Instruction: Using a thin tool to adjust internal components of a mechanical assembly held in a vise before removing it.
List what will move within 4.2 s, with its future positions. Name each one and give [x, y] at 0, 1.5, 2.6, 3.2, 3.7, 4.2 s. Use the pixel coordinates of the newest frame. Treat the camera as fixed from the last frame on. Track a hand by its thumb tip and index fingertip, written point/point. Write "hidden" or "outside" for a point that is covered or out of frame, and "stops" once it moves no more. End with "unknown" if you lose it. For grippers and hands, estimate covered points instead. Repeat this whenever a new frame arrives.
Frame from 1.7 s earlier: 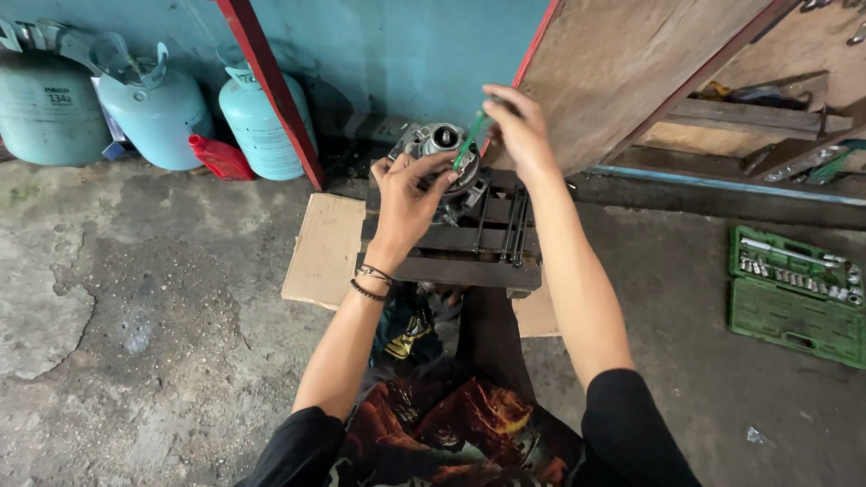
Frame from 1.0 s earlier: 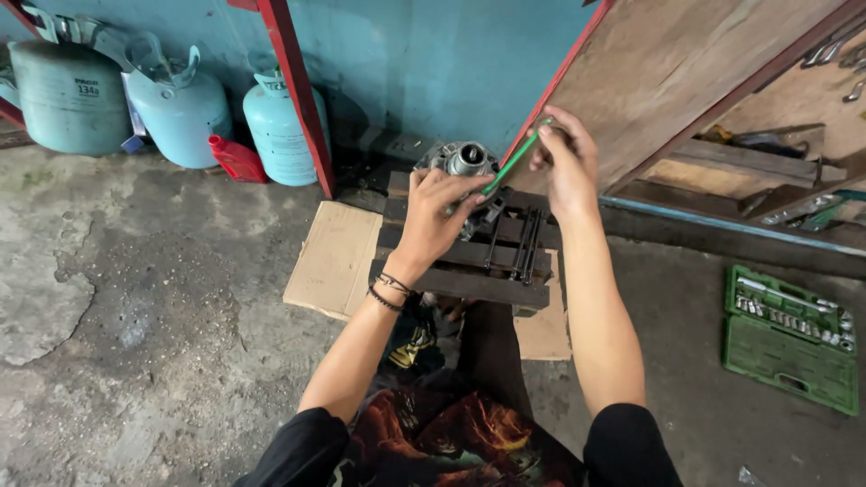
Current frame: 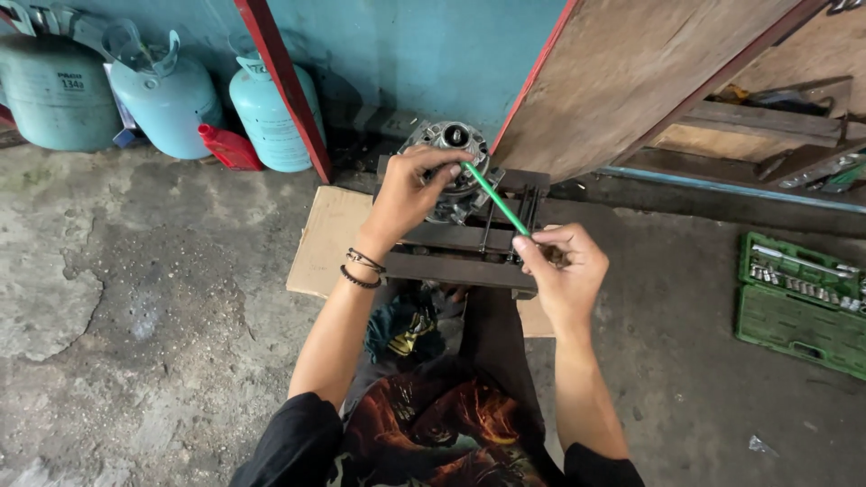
green L-shaped hex key: [497, 200] [485, 124] [503, 192] [476, 127] [478, 120] [503, 130]
left hand: [454, 167]/[469, 155] [470, 174]/[481, 149] [465, 169]/[480, 156] [470, 181]/[472, 142] [465, 178]/[471, 143] [476, 170]/[482, 144]
right hand: [517, 243]/[535, 238] [496, 89]/[496, 70] [528, 218]/[539, 221] [478, 93]/[480, 69] [481, 87]/[481, 63] [533, 90]/[541, 70]

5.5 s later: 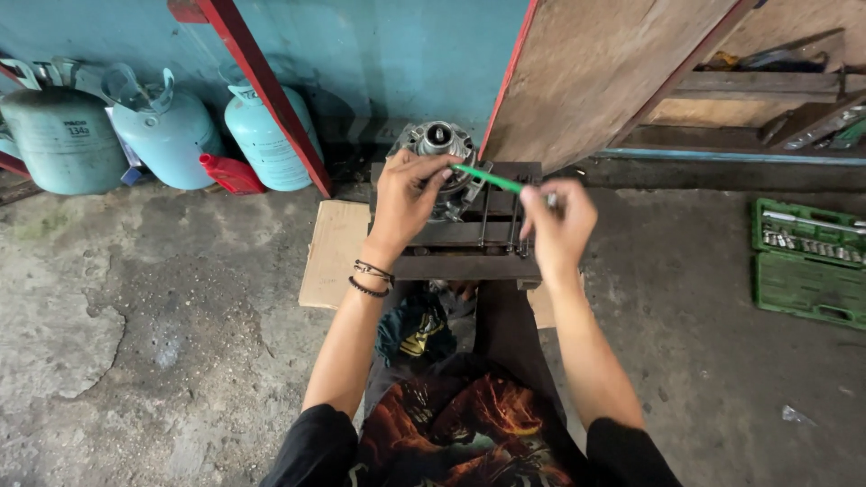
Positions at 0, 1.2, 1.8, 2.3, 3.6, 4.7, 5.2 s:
green L-shaped hex key: [491, 179] [484, 134] [490, 178] [474, 136] [485, 171] [454, 120] [475, 131]
left hand: [451, 172]/[459, 160] [448, 160]/[459, 135] [446, 165]/[461, 155] [450, 166]/[458, 144] [444, 158]/[458, 147] [451, 168]/[451, 137] [446, 162]/[452, 142]
right hand: [524, 190]/[536, 192] [527, 107]/[542, 95] [522, 199]/[542, 202] [502, 107]/[514, 87] [517, 190]/[544, 185] [455, 87]/[455, 70] [513, 95]/[524, 85]

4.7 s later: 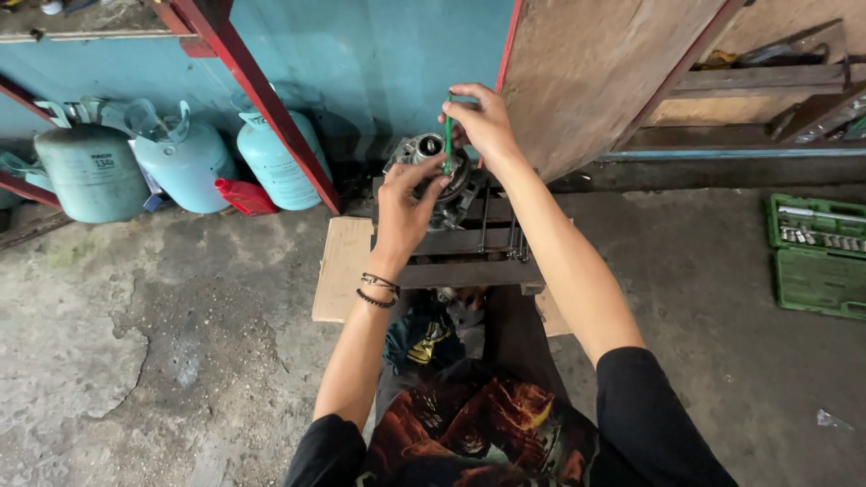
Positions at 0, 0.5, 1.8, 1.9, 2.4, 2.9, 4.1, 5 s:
green L-shaped hex key: [448, 138] [468, 148] [478, 217] [479, 214] [459, 148] [464, 142] [467, 150] [456, 130]
left hand: [446, 184]/[444, 155] [440, 179]/[444, 160] [442, 183]/[453, 174] [443, 184]/[452, 176] [449, 184]/[446, 158] [447, 182]/[449, 153] [444, 187]/[446, 164] [452, 180]/[446, 155]
right hand: [448, 107]/[448, 91] [504, 112]/[515, 101] [489, 255]/[509, 261] [497, 250]/[511, 254] [469, 113]/[475, 99] [486, 104]/[488, 81] [491, 121]/[495, 97] [463, 82]/[461, 59]

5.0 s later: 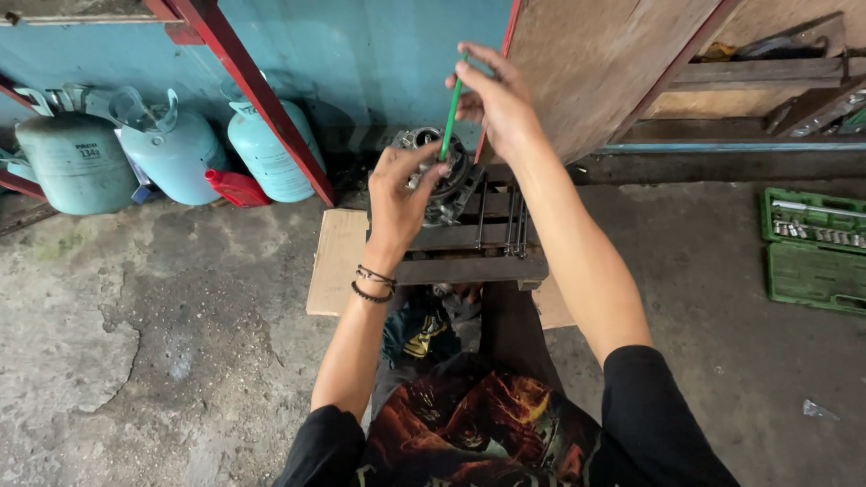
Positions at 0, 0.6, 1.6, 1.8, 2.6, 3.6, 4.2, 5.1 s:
green L-shaped hex key: [451, 118] [537, 56] [534, 278] [521, 221] [530, 212] [528, 219] [496, 270] [472, 245]
bunch of long black bolts: [516, 221] [516, 221] [516, 221] [516, 221] [515, 202] [504, 211] [499, 204] [499, 204]
left hand: [446, 170]/[440, 144] [444, 150]/[446, 130] [482, 298]/[505, 287] [474, 256]/[472, 234] [477, 241]/[474, 220] [477, 253]/[475, 228] [483, 299]/[491, 302] [449, 312]/[459, 306]
right hand: [459, 68]/[457, 44] [567, 0]/outside [503, 246]/[510, 258] [502, 223]/[517, 243] [517, 218]/[533, 220] [508, 224]/[516, 222] [511, 245]/[489, 238] [475, 254]/[477, 257]

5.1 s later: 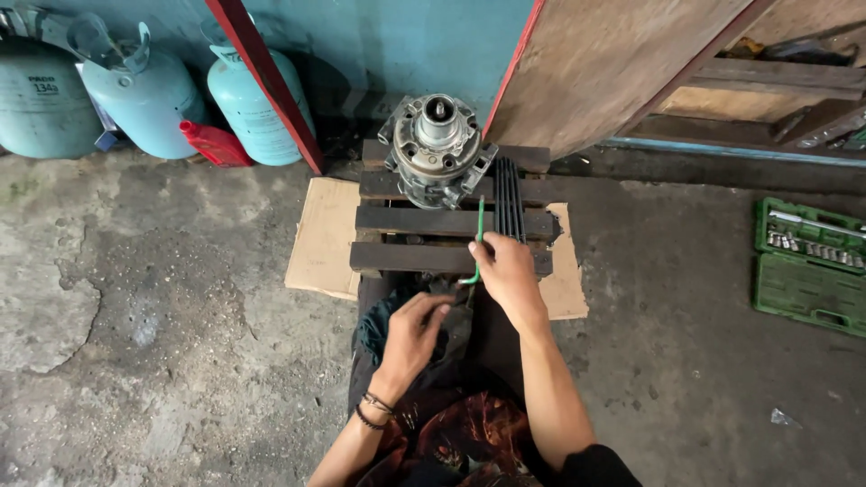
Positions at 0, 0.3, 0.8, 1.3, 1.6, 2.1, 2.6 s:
left hand: [445, 306]/[456, 301] [431, 307]/[427, 309] [425, 231]/[400, 191] [470, 150]/[459, 97] [474, 137]/[458, 97] [458, 137]/[450, 97] [438, 162]/[432, 113]
right hand: [475, 245]/[476, 248] [463, 237]/[476, 222] [464, 234]/[477, 216] [470, 298]/[477, 289] [498, 327]/[503, 319] [479, 310]/[480, 305] [456, 307]/[460, 307]

